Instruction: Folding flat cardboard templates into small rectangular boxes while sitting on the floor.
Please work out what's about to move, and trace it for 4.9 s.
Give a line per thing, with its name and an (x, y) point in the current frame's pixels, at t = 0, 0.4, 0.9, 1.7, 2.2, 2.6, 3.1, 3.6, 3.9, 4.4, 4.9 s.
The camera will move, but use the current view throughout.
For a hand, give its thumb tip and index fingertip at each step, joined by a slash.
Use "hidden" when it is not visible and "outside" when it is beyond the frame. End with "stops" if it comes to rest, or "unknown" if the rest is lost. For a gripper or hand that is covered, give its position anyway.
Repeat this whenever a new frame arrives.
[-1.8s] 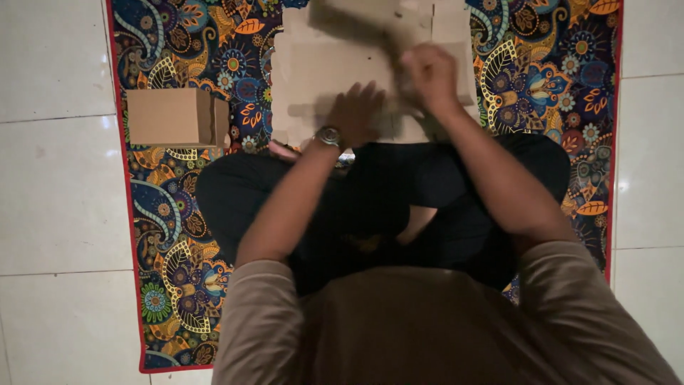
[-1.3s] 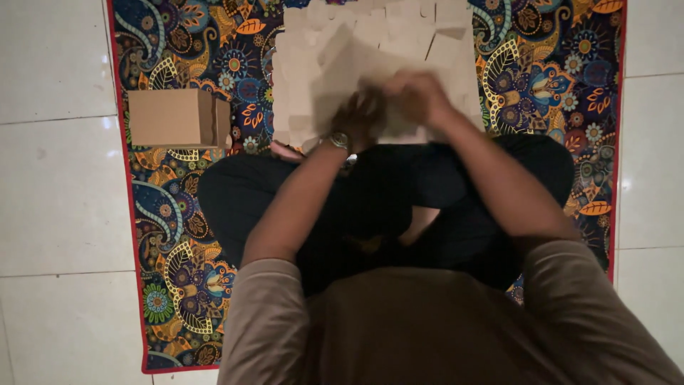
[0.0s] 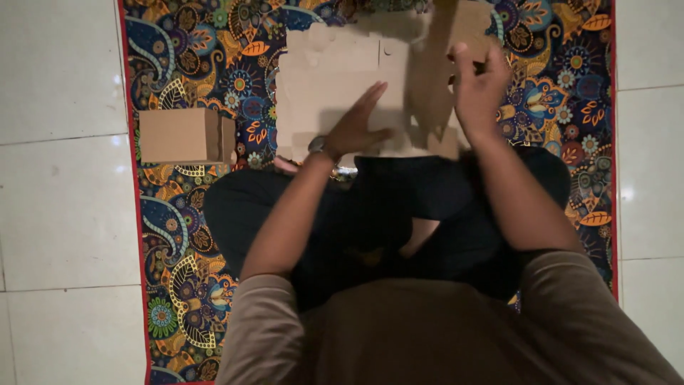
brown die-cut cardboard box template: (447, 75) (398, 63) (396, 77) (373, 70) (372, 75) (372, 70) (372, 72) (371, 70) (371, 67) (368, 66) (367, 79)
left hand: (393, 134)/(386, 87) (365, 101)/(356, 85) (352, 112)/(352, 107) (357, 101)/(345, 80) (386, 132)/(372, 102) (366, 125)/(373, 102) (362, 111)/(355, 120) (360, 130)/(360, 132) (345, 105)/(343, 108) (350, 107)/(349, 108) (342, 98)/(342, 85)
right hand: (459, 49)/(462, 45) (371, 104)/(363, 92) (435, 104)/(450, 89) (412, 116)/(400, 67) (382, 133)/(387, 104) (397, 105)/(394, 94) (397, 121)/(403, 127) (400, 139)/(399, 143) (414, 88)/(410, 97) (389, 97)/(399, 99) (406, 80)/(409, 86)

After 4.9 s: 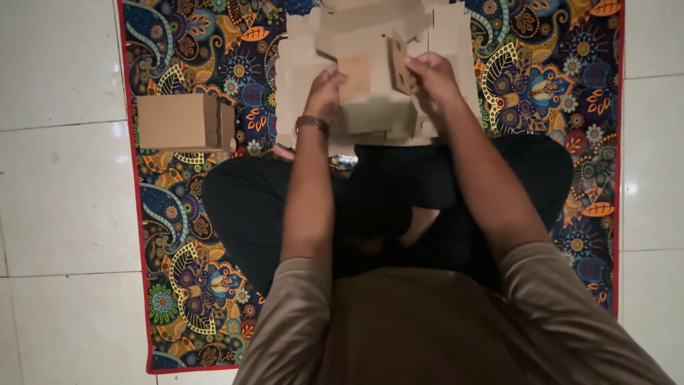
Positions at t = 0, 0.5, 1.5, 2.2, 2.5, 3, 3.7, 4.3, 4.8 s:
brown die-cut cardboard box template: (368, 59) (373, 68) (370, 86) (372, 112) (370, 114) (377, 106) (381, 118) (379, 118) (374, 105)
left hand: (342, 79)/(342, 65) (349, 93)/(336, 73) (342, 98)/(329, 102) (348, 88)/(346, 89) (363, 100)/(349, 97) (342, 64)/(333, 59) (354, 61)/(357, 50) (355, 79)/(354, 67) (332, 63)/(336, 30)
right hand: (408, 59)/(411, 66) (403, 100)/(415, 65) (392, 110)/(402, 105) (386, 99)/(393, 87) (380, 107)/(394, 91) (402, 70)/(398, 65) (410, 54)/(403, 48) (409, 61)/(398, 61) (429, 45)/(419, 29)

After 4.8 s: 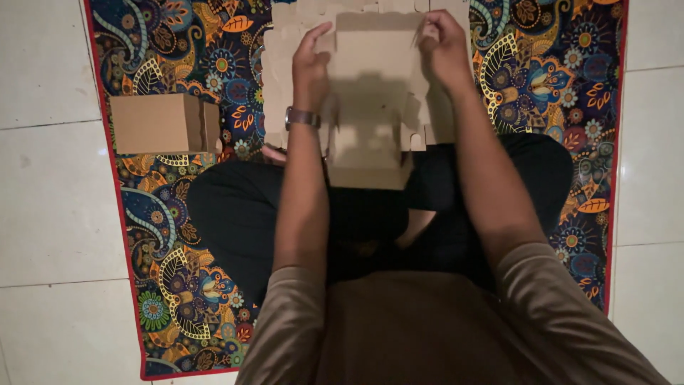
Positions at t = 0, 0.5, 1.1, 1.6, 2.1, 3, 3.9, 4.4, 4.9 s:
brown die-cut cardboard box template: (371, 105) (371, 119) (371, 115) (373, 118) (374, 113) (371, 111) (366, 92) (352, 80) (354, 84)
left hand: (326, 60)/(330, 26) (338, 68)/(342, 31) (334, 59)/(346, 49) (343, 82)/(351, 70) (350, 63)/(345, 48) (325, 79)/(335, 60) (347, 50)/(329, 18) (364, 83)/(368, 66) (351, 74)/(363, 54)
right hand: (427, 42)/(417, 25) (411, 42)/(402, 36) (409, 49)/(402, 41) (405, 74)/(395, 62) (400, 73)/(399, 47) (407, 66)/(392, 52) (413, 40)/(415, 44) (432, 70)/(429, 58) (417, 82)/(415, 74)

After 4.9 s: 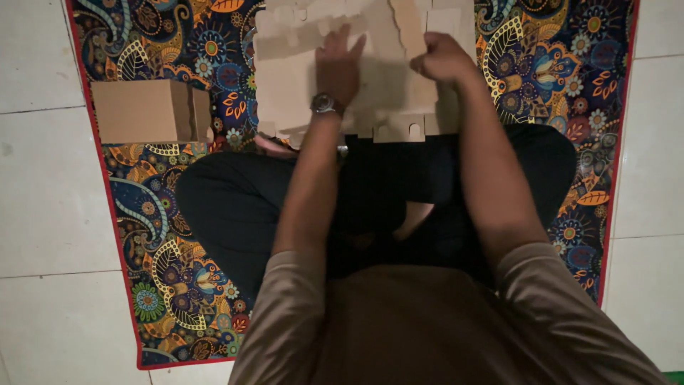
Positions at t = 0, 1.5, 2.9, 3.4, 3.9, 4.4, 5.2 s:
brown die-cut cardboard box template: (351, 68) (340, 66) (337, 71) (329, 62) (332, 49) (380, 38) (378, 35)
left hand: (347, 57)/(360, 36) (388, 79)/(389, 62) (318, 69)/(330, 57) (280, 69)/(300, 46) (301, 56)/(299, 41) (326, 78)/(302, 70) (366, 46)/(335, 21)
right hand: (417, 67)/(415, 58) (403, 27)/(368, 34) (363, 92)/(356, 61) (352, 93)/(353, 58) (358, 88)/(359, 43) (426, 32)/(409, 36) (399, 51)/(402, 47)

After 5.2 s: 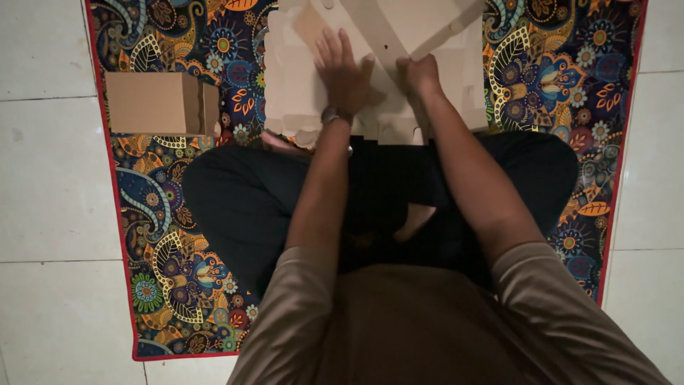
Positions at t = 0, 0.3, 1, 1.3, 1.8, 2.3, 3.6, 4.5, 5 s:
brown die-cut cardboard box template: (383, 45) (383, 44) (386, 42) (383, 40) (385, 41) (385, 43) (400, 63) (386, 39) (391, 36)
left hand: (371, 55)/(342, 30) (371, 58)/(348, 31) (361, 49)/(340, 26) (355, 49)/(335, 27) (367, 58)/(343, 34) (372, 69)/(348, 39) (316, 76)/(332, 79) (333, 84)/(330, 75) (358, 85)/(356, 84)
right hand: (403, 62)/(406, 58) (402, 66)/(402, 63) (381, 85)/(383, 87) (383, 62)/(384, 64) (378, 97)/(379, 90) (375, 105)/(392, 103) (398, 53)/(396, 43) (361, 112)/(362, 111) (367, 92)/(376, 98)

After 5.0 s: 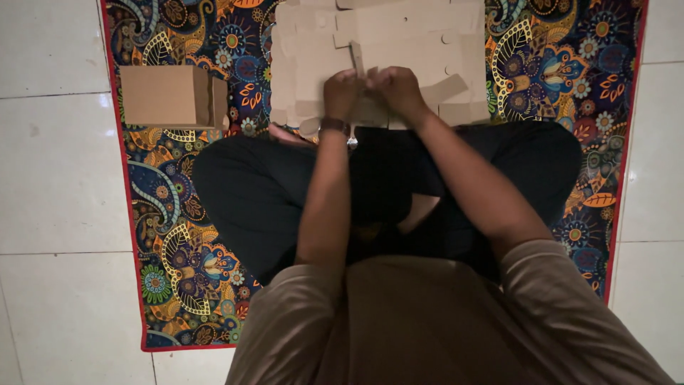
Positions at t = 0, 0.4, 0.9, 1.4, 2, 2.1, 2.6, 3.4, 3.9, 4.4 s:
brown die-cut cardboard box template: (393, 30) (396, 31) (397, 30) (397, 31) (396, 31) (397, 31) (397, 33) (377, 44) (364, 43) (353, 44)
left hand: (361, 79)/(359, 79) (363, 81)/(360, 73) (363, 79)/(359, 72) (364, 80)/(360, 74) (373, 76)/(366, 75) (371, 82)/(366, 77) (379, 84)/(368, 80) (407, 97)/(405, 99) (376, 74)/(371, 78) (377, 84)/(376, 85)
right hand: (370, 85)/(378, 91) (387, 79)/(375, 87) (387, 82)/(380, 86) (380, 80)/(377, 85) (378, 84)/(375, 83) (376, 84)/(371, 82) (378, 84)/(374, 81) (430, 72)/(436, 62) (399, 97)/(402, 98) (395, 77)/(397, 72)

